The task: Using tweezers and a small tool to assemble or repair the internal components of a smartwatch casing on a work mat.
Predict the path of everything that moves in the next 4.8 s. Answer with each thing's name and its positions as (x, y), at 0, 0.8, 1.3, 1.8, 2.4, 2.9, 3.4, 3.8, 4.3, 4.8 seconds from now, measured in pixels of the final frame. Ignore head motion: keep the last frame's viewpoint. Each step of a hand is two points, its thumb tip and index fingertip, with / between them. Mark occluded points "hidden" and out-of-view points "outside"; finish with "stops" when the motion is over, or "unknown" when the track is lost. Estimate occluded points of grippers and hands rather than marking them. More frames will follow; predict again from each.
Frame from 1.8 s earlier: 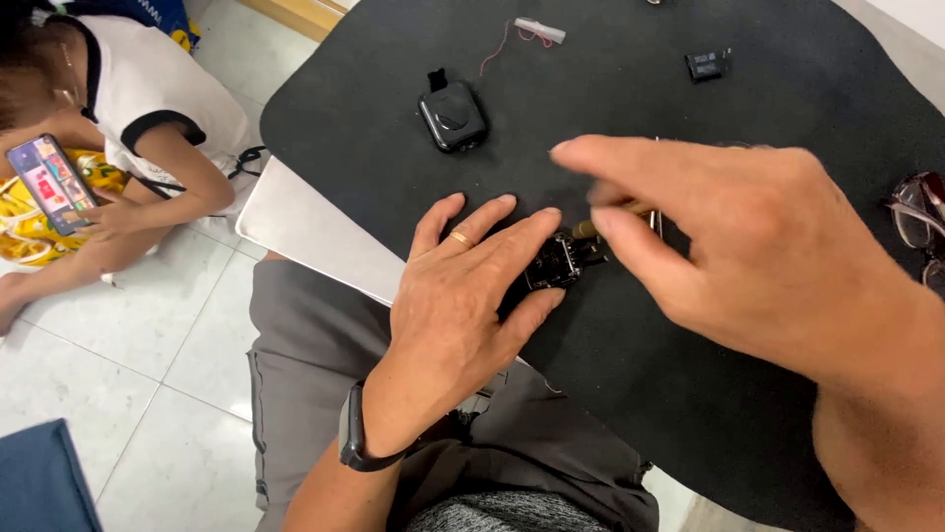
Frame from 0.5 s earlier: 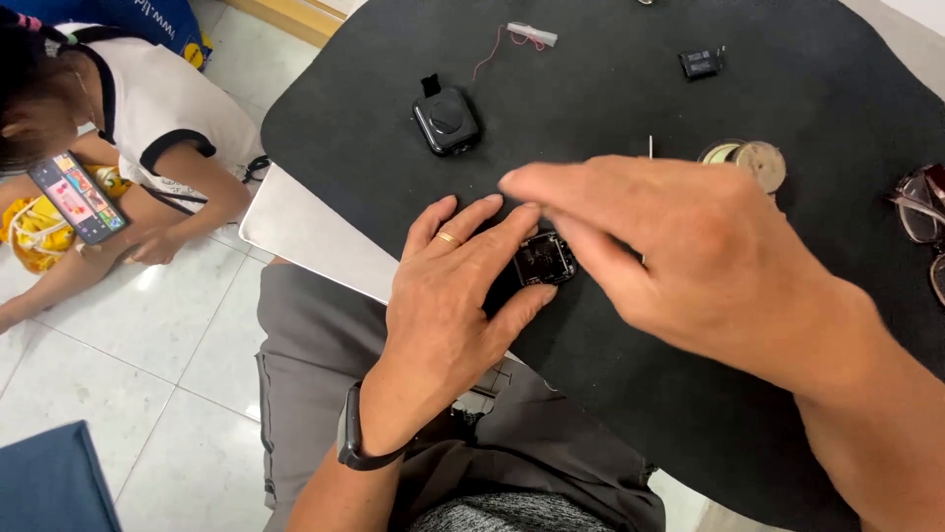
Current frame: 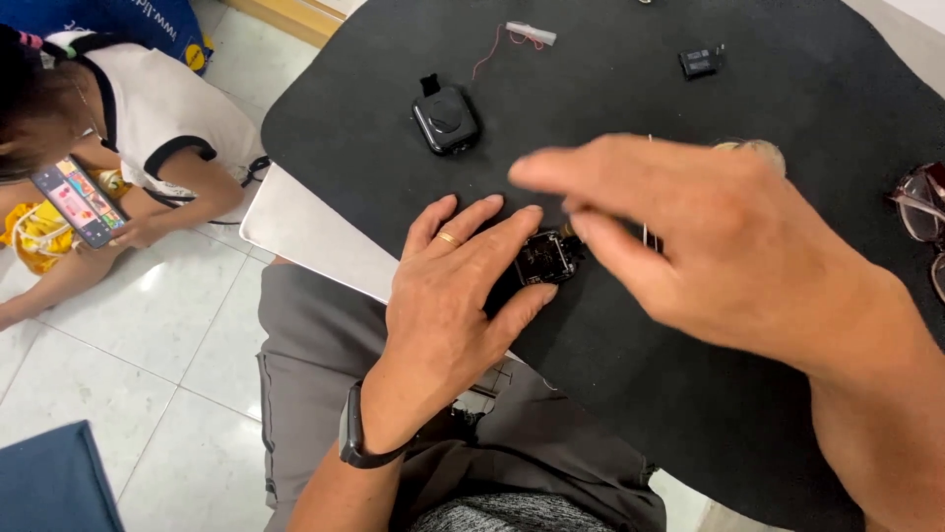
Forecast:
small gold-handled tool: (576, 223) (612, 205) (592, 212) (572, 220) (578, 219) (570, 230) (620, 203) (570, 229) (610, 205) hidden
right hand: (596, 196)/(531, 175) (585, 189)/(564, 170) (574, 189)/(549, 191) (583, 210)/(523, 189) (597, 205)/(534, 190) (589, 200)/(546, 167) (584, 193)/(570, 164) (591, 212)/(531, 182) (576, 191)/(561, 161) (575, 202)/(560, 203)

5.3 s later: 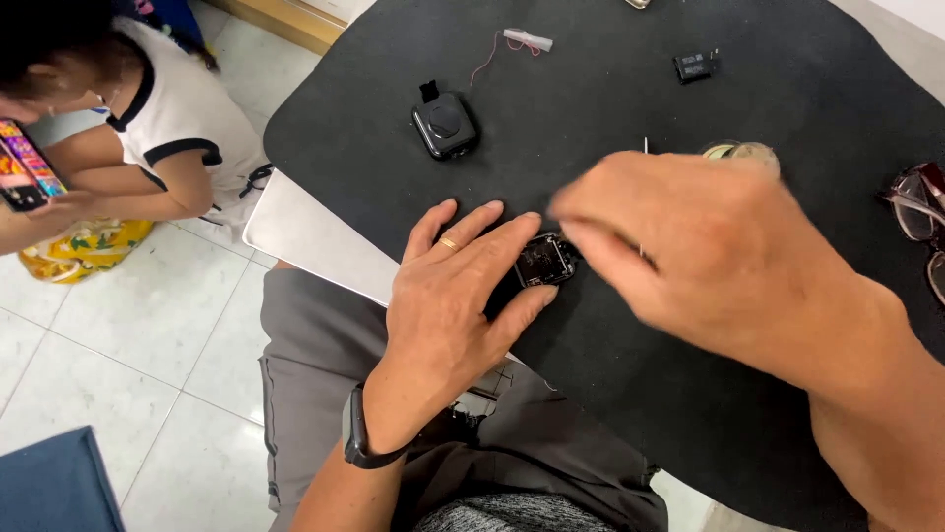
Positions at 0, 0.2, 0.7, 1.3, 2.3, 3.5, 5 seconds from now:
right hand: (582, 207)/(573, 221) (573, 196)/(562, 183) (580, 232)/(507, 196) (582, 235)/(508, 209) (580, 233)/(525, 213) (569, 213)/(539, 189) (586, 242)/(536, 202)

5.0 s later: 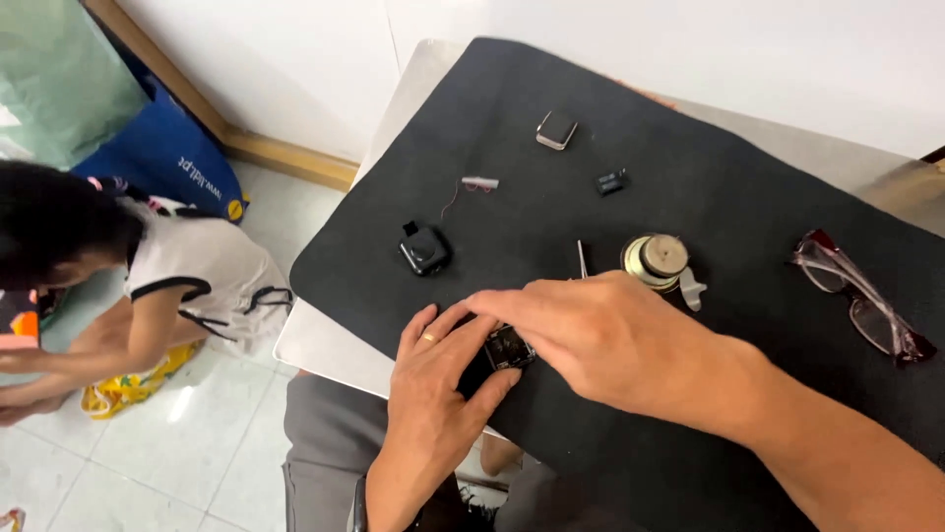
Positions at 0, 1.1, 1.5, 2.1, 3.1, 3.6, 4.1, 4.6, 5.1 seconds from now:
small gold-handled tool: hidden hidden hidden hidden hidden hidden (514, 320) (545, 298) hidden
right hand: (522, 325)/(478, 301) (521, 308)/(482, 287) (521, 325)/(467, 299) (526, 309)/(485, 285) (510, 286)/(493, 271) (519, 291)/(493, 281) (526, 289)/(475, 280) (520, 285)/(503, 270) (517, 321)/(464, 307)

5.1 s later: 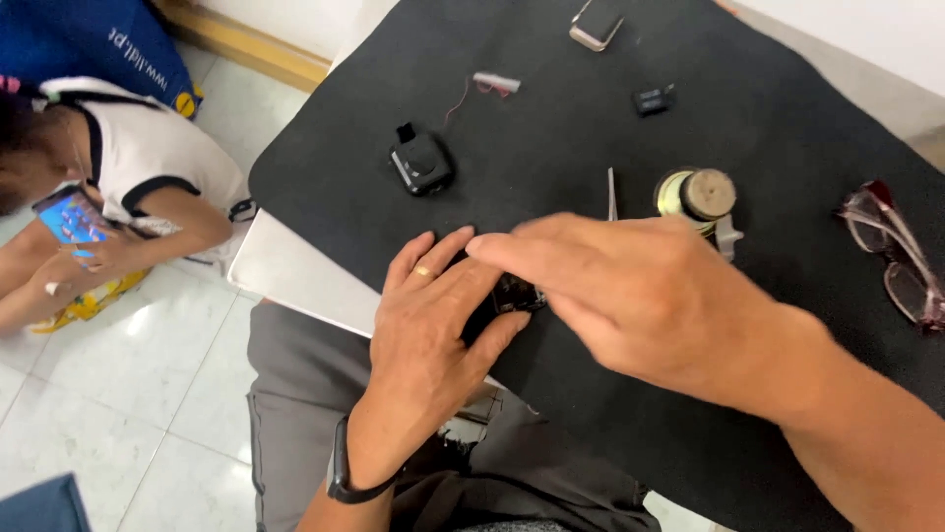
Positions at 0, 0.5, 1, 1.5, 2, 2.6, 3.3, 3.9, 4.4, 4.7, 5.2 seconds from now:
small gold-handled tool: hidden hidden hidden hidden (573, 240) (572, 246) (714, 258) (721, 281) (713, 291) stops
left hand: (519, 309)/(510, 250) (522, 309)/(509, 254) (520, 308)/(509, 249) (521, 306)/(506, 243) (519, 307)/(504, 243) (513, 311)/(506, 247) (498, 317)/(510, 254) (499, 311)/(516, 258) (494, 306)/(516, 266) stops
right hand: (547, 264)/(485, 243) (549, 248)/(507, 208) (544, 223)/(522, 200) (555, 224)/(515, 204) (558, 216)/(514, 190) (555, 234)/(522, 188) (660, 241)/(644, 196) (670, 266)/(662, 230) (669, 274)/(656, 243) (683, 292)/(654, 249) (674, 292)/(650, 251)

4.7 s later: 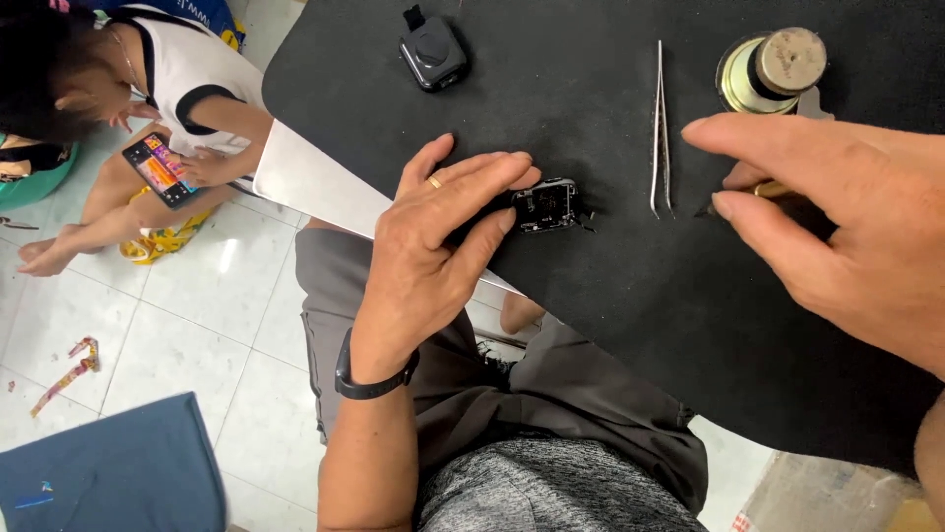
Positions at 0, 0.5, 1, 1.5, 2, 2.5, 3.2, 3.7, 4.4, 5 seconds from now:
open black smartwatch casing: (542, 205) (541, 204) (539, 201) (542, 200) (542, 206) (541, 212) (554, 224) (566, 230) (571, 229) (570, 223)
small gold-handled tool: (771, 189) (771, 190) (771, 193) (770, 194) (772, 192) (774, 188) (772, 189) (776, 188) (685, 220) (657, 223)
left hand: (508, 209)/(525, 162) (513, 207)/(520, 164) (512, 201)/(521, 165) (504, 192)/(519, 157) (501, 191)/(517, 164) (512, 204)/(517, 179) (528, 227)/(539, 219) (532, 242)/(551, 233) (536, 245)/(558, 234) (538, 241)/(559, 228)
right hand: (733, 188)/(698, 135) (721, 188)/(693, 137) (722, 186)/(694, 142) (718, 192)/(695, 142) (720, 191)/(697, 139) (720, 192)/(699, 139) (721, 197)/(699, 136) (733, 192)/(705, 139) (635, 194)/(644, 164) (621, 194)/(623, 171)

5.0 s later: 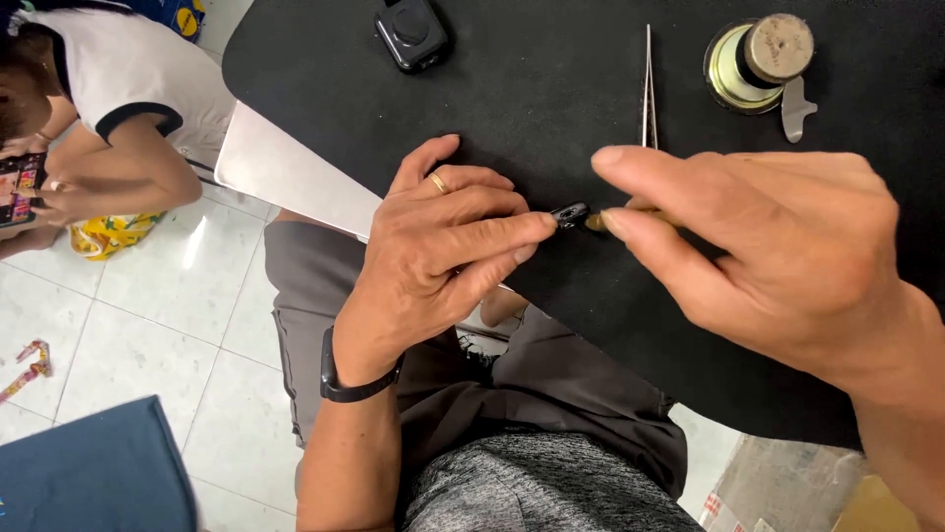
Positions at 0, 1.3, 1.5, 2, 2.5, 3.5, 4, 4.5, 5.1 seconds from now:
open black smartwatch casing: (564, 217) (558, 220) (558, 221) (559, 221) (559, 221) (550, 232) (550, 232) (557, 224) hidden
small gold-handled tool: (656, 217) (714, 159) (688, 126) hidden hidden (572, 233) (575, 228) (579, 223) hidden
right hand: (617, 187)/(620, 163) (576, 186)/(594, 189) (576, 176)/(564, 180) (608, 220)/(529, 204) (582, 176)/(568, 153) (587, 211)/(533, 208) (600, 220)/(525, 210) (603, 209)/(546, 198) (599, 218)/(527, 219)

